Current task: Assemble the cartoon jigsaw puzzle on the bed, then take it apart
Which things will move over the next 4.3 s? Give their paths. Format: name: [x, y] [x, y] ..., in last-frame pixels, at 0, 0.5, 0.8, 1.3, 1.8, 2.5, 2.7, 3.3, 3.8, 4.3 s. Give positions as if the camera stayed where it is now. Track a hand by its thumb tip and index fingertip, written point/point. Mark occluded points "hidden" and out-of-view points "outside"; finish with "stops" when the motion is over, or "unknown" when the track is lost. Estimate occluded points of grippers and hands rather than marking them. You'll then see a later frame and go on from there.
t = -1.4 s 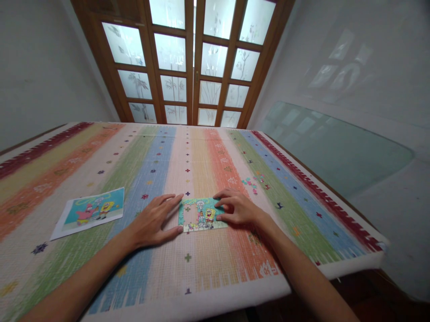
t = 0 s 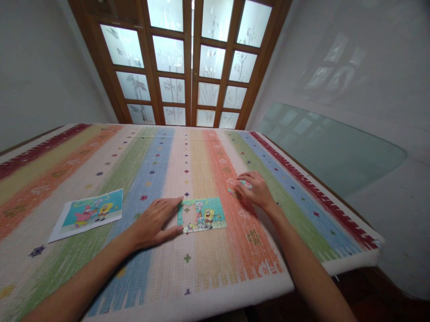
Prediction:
small cartoon jigsaw piece: hidden hidden hidden [232, 191] [223, 195] [200, 211] [199, 213] [195, 212] stops
right hand: [239, 184]/[235, 183] [265, 182]/[257, 181] [249, 186]/[245, 184] [232, 195]/[229, 191] [223, 194]/[224, 195] [202, 214]/[199, 215] [201, 218]/[197, 218] [198, 225]/[194, 220] [195, 224]/[191, 216] [214, 197]/[210, 192]

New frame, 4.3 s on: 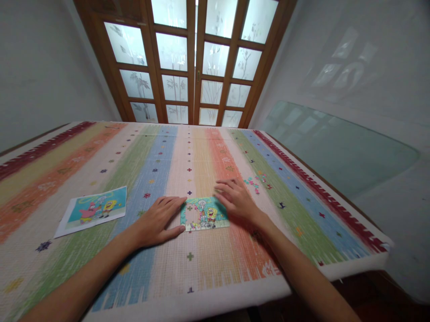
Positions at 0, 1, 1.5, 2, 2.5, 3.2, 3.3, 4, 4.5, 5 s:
pink jigsaw piece: [257, 191] [257, 191] [257, 189] [225, 199] [202, 217] [198, 218] stops
right hand: [217, 196]/[213, 191] [263, 185]/[258, 185] [256, 192]/[255, 191] [224, 202]/[224, 202] [201, 220]/[201, 219] [197, 222]/[198, 221] stops

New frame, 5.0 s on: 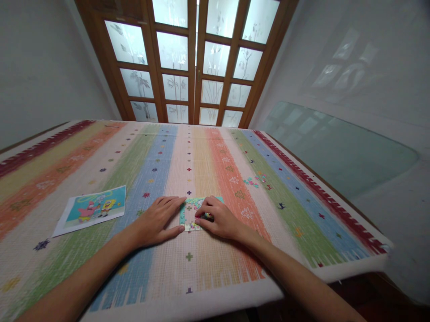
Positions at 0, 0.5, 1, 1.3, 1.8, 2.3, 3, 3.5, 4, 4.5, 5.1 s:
pink and teal jigsaw piece: [262, 180] [262, 180] [262, 180] [263, 180] [264, 180] [247, 182] [211, 207] [203, 209] [201, 214] [197, 214] [196, 212]
right hand: [196, 220]/[196, 220] [200, 227]/[198, 228] [200, 225]/[197, 221] [243, 184]/[237, 181] [266, 182]/[262, 180] [247, 182]/[245, 181] [215, 209]/[208, 210] [207, 214]/[204, 211] [206, 220]/[199, 216] [201, 222]/[195, 217] [199, 228]/[196, 216]

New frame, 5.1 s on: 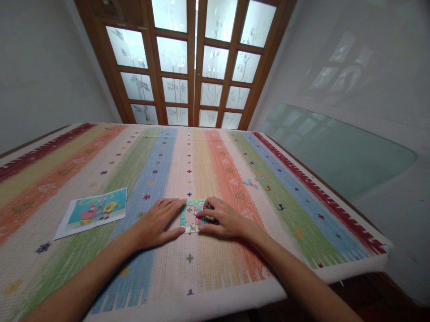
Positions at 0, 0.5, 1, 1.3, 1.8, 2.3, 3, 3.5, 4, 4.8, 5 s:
pale pink jigsaw piece: [251, 183] [251, 183] [251, 183] [252, 184] [250, 183] [252, 184] [222, 199] [213, 209] [212, 207] [210, 215] [208, 216]
left hand: [183, 228]/[189, 203] [183, 227]/[187, 203] [182, 226]/[187, 201] [181, 225]/[187, 201] [181, 225]/[187, 202] [182, 222]/[187, 202] [172, 210]/[182, 204] [168, 208]/[181, 200] [180, 226]/[190, 211] [182, 227]/[189, 214] [182, 227]/[190, 214]
right hand: [199, 229]/[196, 218] [247, 179]/[244, 178] [260, 181]/[257, 178] [251, 184]/[252, 185] [250, 185]/[249, 184] [251, 184]/[254, 187] [222, 199]/[219, 200] [219, 210]/[211, 212] [217, 209]/[209, 210] [210, 217]/[209, 218] [209, 219]/[208, 219]

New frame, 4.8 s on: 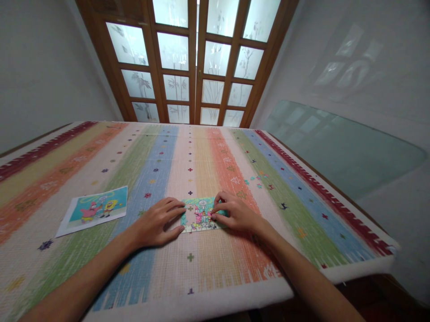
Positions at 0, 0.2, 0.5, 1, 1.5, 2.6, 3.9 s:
pale pink jigsaw piece: [211, 215] [209, 215] [204, 217] [200, 218] [194, 221] stops
right hand: [211, 216]/[210, 218] [210, 218]/[209, 218] [207, 222]/[203, 220] [206, 224]/[197, 226] [204, 227]/[193, 231] [209, 223]/[203, 202] [260, 188]/[259, 187]

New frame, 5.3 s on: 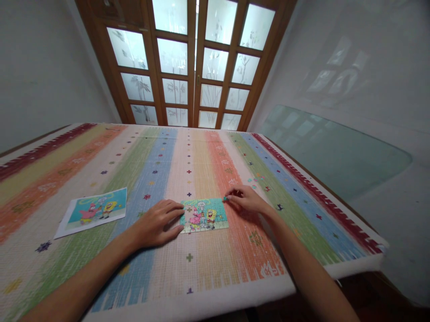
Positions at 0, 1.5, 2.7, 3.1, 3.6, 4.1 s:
teal jigsaw piece: [224, 199] [191, 216] stops
light blue jigsaw piece: [254, 188] [254, 188] [254, 188] [254, 188] [253, 187] [220, 198]
right hand: [228, 198]/[225, 200] [196, 238]/[192, 232] [216, 197]/[211, 196] [258, 183]/[253, 180] [253, 188]/[253, 190] [222, 198]/[223, 200]

